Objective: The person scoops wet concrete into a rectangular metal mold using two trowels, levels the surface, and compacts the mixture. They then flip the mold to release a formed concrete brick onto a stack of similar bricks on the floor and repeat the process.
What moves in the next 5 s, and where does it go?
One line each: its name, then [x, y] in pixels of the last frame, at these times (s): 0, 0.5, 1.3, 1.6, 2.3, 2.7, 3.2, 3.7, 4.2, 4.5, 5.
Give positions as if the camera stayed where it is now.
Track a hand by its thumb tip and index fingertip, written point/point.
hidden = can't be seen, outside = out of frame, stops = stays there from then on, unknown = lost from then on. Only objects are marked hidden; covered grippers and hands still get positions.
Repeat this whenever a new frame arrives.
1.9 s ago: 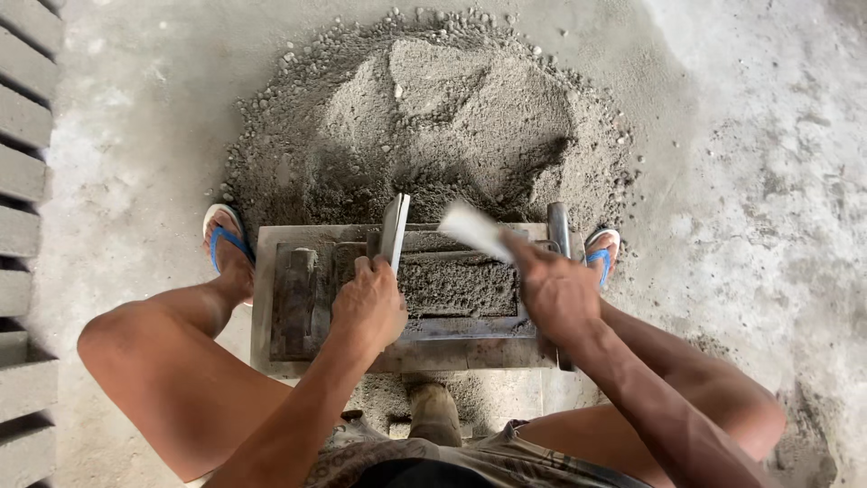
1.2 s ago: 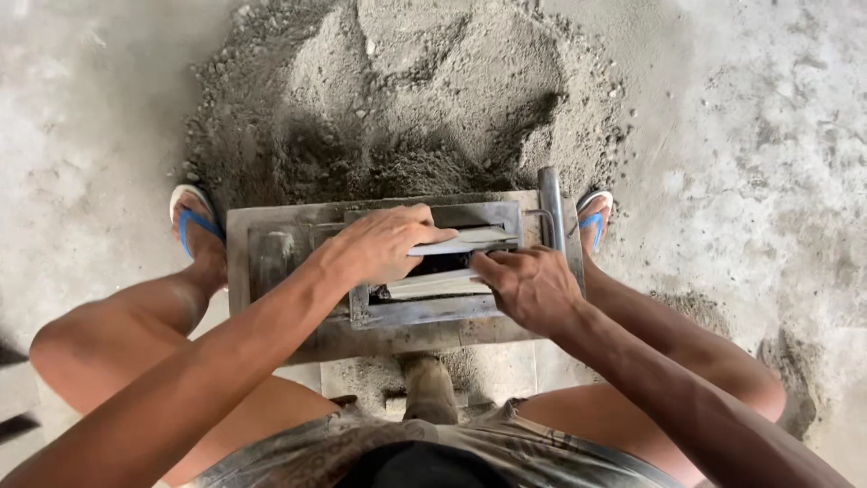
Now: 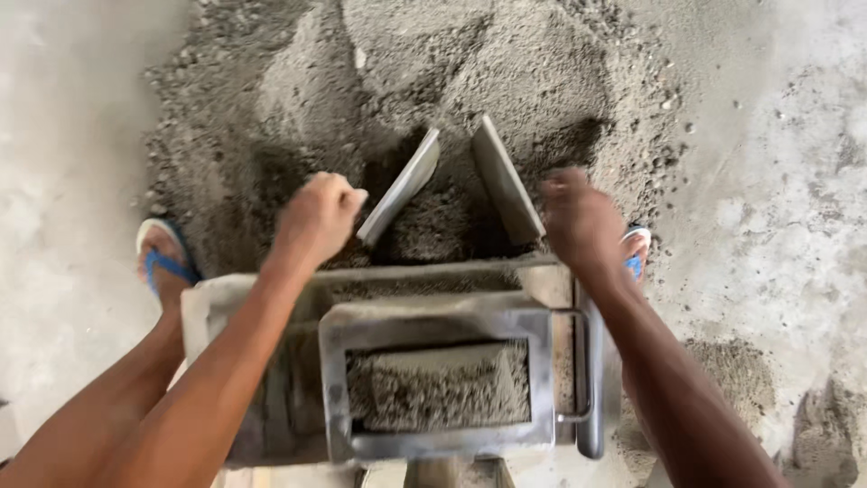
wooden tamping block: hidden hidden outside outside outside [487, 460] [476, 445] outside [411, 477] [420, 477] [421, 467]
steel pipe: [589, 373] [589, 373] [589, 373] [589, 373] [589, 373] [585, 335] [720, 385] outside outside outside outside
left hand: [358, 206]/[350, 212] [293, 369]/[287, 381] [209, 477]/[187, 474] [252, 478]/[223, 471] outside [548, 479]/[510, 399] [531, 444]/[507, 398] [384, 477]/[372, 382] [384, 457]/[374, 372] [387, 460]/[378, 381] [387, 461]/[372, 379]
right hand: [526, 217]/[546, 213] [572, 387]/[577, 375] outside outside [630, 366]/[622, 337] [567, 320]/[601, 318] [753, 364]/[706, 365] outside outside outside outside

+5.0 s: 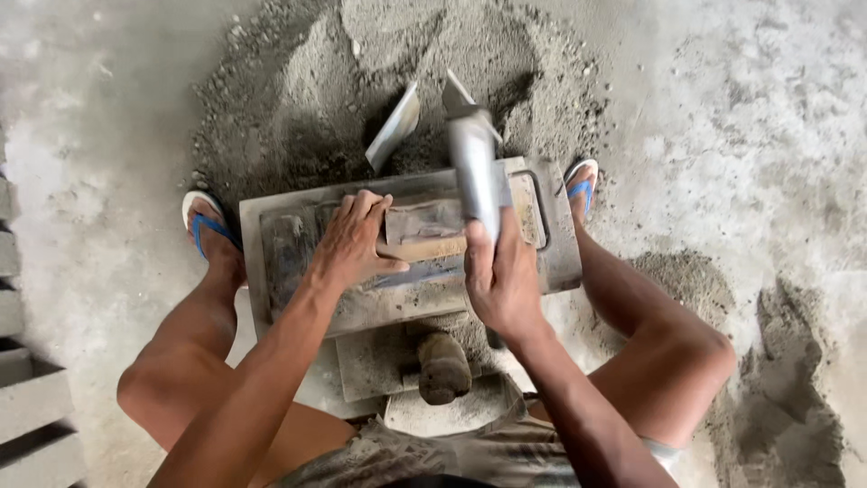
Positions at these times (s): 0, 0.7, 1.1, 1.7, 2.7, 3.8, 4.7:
wooden tamping block: [425, 225] [440, 219] [436, 223] [288, 209] [274, 395] stops
steel pipe: [482, 224] [525, 269] [522, 198] stops
flat grey scraper: hidden hidden hidden hidden hidden [704, 320] [651, 359]
left hand: [405, 270]/[388, 208] [446, 254]/[418, 188] [464, 251]/[449, 207] [310, 248]/[276, 190] [125, 261]/[109, 240] [759, 322]/[742, 316] [771, 330]/[756, 322]
right hand: [475, 225]/[478, 240] [524, 225]/[503, 267] [533, 215]/[530, 199] [305, 224]/[297, 182] [211, 310]/[171, 286] [688, 343]/[691, 342] [629, 363]/[626, 378]

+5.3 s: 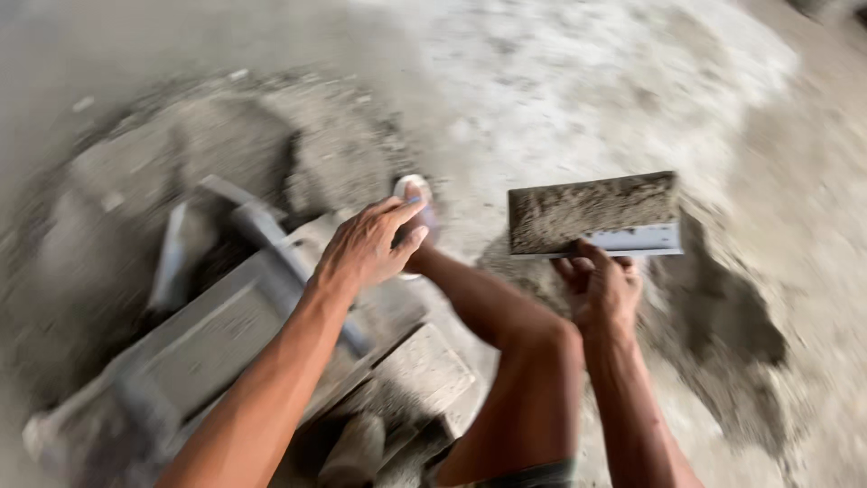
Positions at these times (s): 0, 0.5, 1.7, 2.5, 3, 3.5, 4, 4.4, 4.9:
flat grey scraper: [593, 216] [240, 349] [272, 308] [244, 325] [189, 396] [287, 283] [246, 309] [484, 212] [576, 266]
left hand: [420, 237]/[429, 211] [140, 382]/[141, 348] [144, 382]/[131, 348] [138, 401]/[129, 366] [80, 431]/[77, 390] [127, 392]/[124, 355] [120, 397]/[119, 357] [414, 231]/[414, 202] [515, 242]/[508, 236]
right hand: [580, 243]/[608, 256] [241, 381]/[259, 370] [275, 309]/[292, 248] [227, 345]/[254, 318] [177, 415]/[199, 352] [287, 289]/[316, 258] [233, 320]/[265, 300] [522, 224]/[530, 171] [581, 261]/[594, 226]

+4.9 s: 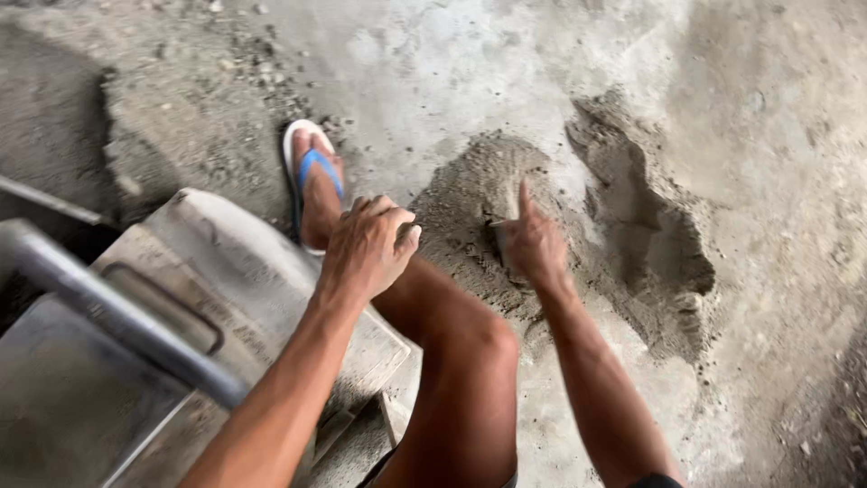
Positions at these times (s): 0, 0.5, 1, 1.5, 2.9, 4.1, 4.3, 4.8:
steel pipe: [122, 314] [122, 314] [122, 314] [134, 326] outside outside outside outside
dark press plate with handle: outside outside outside outside [3, 462] [13, 448] [27, 437] [40, 424]
left hand: [420, 238]/[413, 226] outside outside outside outside outside outside outside
right hand: [509, 236]/[523, 189] outside outside [162, 355]/[194, 344] outside outside outside outside

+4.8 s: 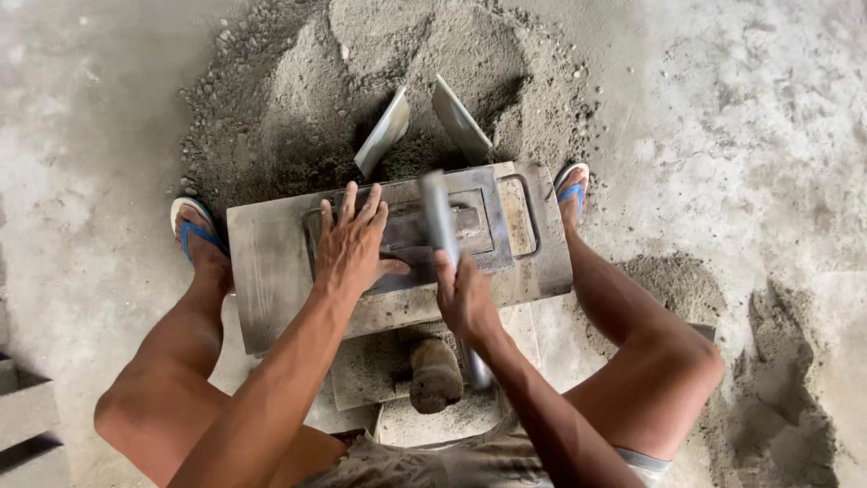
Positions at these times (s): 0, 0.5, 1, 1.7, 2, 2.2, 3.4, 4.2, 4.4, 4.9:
rectangular metal mold with handles: [428, 228] [425, 236] [425, 239] [402, 183] [430, 267] [456, 387] [433, 354] stops
steel pipe: [455, 278] [557, 224] [530, 216] stops
dark press plate with handle: [425, 228] [425, 235] [425, 239] [402, 185] [431, 272] [453, 399] [462, 402] [356, 327] [255, 267] [268, 260]
left hand: [412, 277]/[384, 214] [313, 216]/[305, 220] [306, 220]/[322, 237] [302, 167]/[285, 182] [366, 189]/[356, 210] [353, 343]/[357, 365] [487, 443]/[458, 399] [381, 351]/[344, 326] [265, 260]/[228, 270] [287, 259]/[251, 263]
right hand: [444, 260]/[442, 284] [547, 216]/[561, 235] [527, 190]/[527, 178] [487, 120]/[482, 126] [545, 279]/[535, 279] [561, 340]/[551, 349] [524, 420]/[512, 401] [421, 340]/[413, 319] [307, 328]/[288, 324] [342, 258]/[321, 228]

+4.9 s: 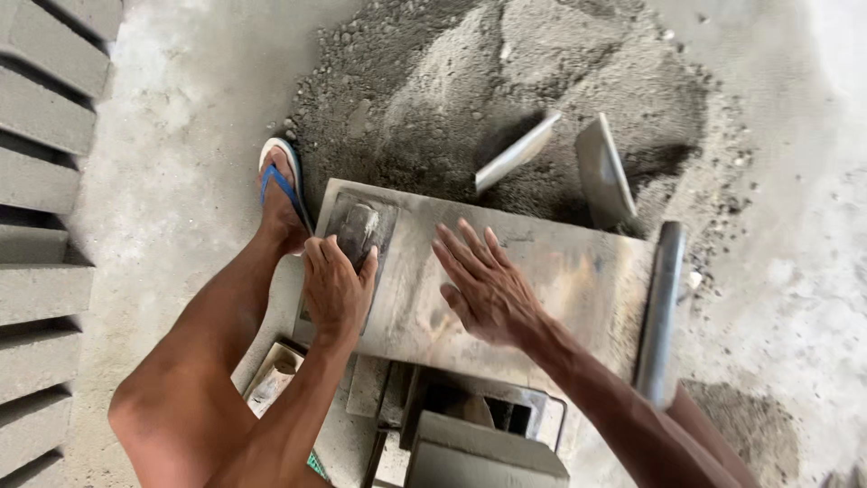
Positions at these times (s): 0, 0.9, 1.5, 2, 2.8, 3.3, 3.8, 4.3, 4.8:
dark press plate with handle: [352, 251] [367, 261] hidden hidden hidden hidden hidden hidden hidden
fresh concrete brick: [485, 455] [489, 472] hidden hidden outside outside [10, 190] outside outside
left hand: [373, 258]/[335, 249] [420, 402]/[440, 416] unknown
right hand: [444, 294]/[432, 248] [570, 455]/[549, 459] unknown

